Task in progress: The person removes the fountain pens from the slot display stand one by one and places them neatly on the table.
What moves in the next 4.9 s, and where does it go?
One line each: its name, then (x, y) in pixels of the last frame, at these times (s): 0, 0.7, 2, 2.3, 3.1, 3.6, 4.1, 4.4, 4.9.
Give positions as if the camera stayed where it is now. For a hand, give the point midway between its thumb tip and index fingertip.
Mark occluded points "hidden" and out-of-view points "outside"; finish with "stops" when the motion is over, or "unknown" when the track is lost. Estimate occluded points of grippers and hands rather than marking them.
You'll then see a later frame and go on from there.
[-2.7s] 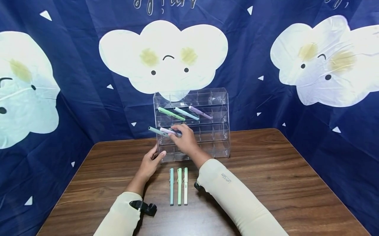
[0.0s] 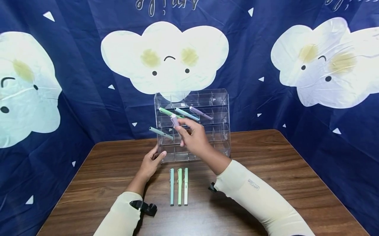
pale pink fountain pen: (178, 130) (190, 150) (194, 181) (194, 182) (192, 185) stops
right hand: (169, 125) (181, 147) (187, 170) (186, 171) (184, 175) (184, 176) (185, 173) (186, 171) (185, 166)

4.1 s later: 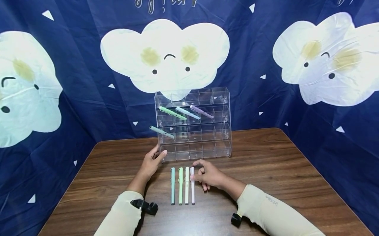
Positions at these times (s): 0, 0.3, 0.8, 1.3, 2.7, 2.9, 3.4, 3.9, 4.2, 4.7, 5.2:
gray-teal fountain pen: (162, 132) (162, 132) (162, 132) (162, 132) (162, 132) (162, 132) (162, 132) (163, 128) (162, 123) (163, 117) (179, 121)
right hand: (186, 172) (187, 170) (186, 165) (178, 152) (158, 131) (155, 131) (153, 132) (154, 128) (152, 123) (154, 115) (170, 119)

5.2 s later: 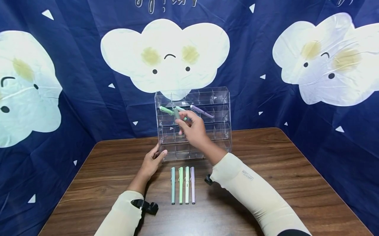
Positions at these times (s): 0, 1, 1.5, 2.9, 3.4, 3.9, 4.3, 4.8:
gray-teal fountain pen: (179, 121) (197, 150) (200, 165) (199, 181) (199, 182) stops
right hand: (170, 119) (192, 150) (193, 156) (192, 170) (191, 172) stops

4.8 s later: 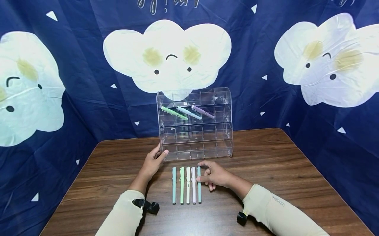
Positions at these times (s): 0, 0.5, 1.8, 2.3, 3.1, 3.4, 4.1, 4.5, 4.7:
right hand: (192, 173) (193, 169) (202, 132) (198, 115) (195, 110) (193, 111) (194, 110) (195, 107) (196, 104)

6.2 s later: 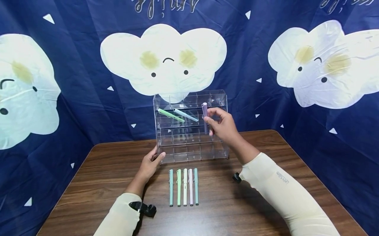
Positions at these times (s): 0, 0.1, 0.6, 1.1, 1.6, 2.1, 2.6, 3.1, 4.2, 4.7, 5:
purple fountain pen: (205, 119) (206, 123) (207, 144) (206, 158) (204, 169) (203, 180) (204, 182) stops
right hand: (200, 116) (200, 120) (201, 137) (201, 145) (198, 158) (196, 169) (197, 172) (197, 173) (197, 172) (197, 169) (198, 167)

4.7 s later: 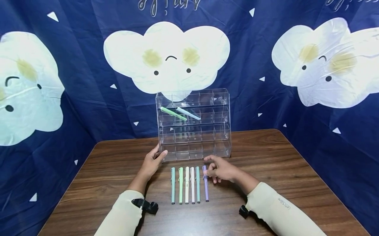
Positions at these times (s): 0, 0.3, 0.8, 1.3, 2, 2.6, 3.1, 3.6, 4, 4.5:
right hand: (199, 168) (200, 165) (201, 156) (204, 143) (196, 120) (188, 109) (180, 112) stops

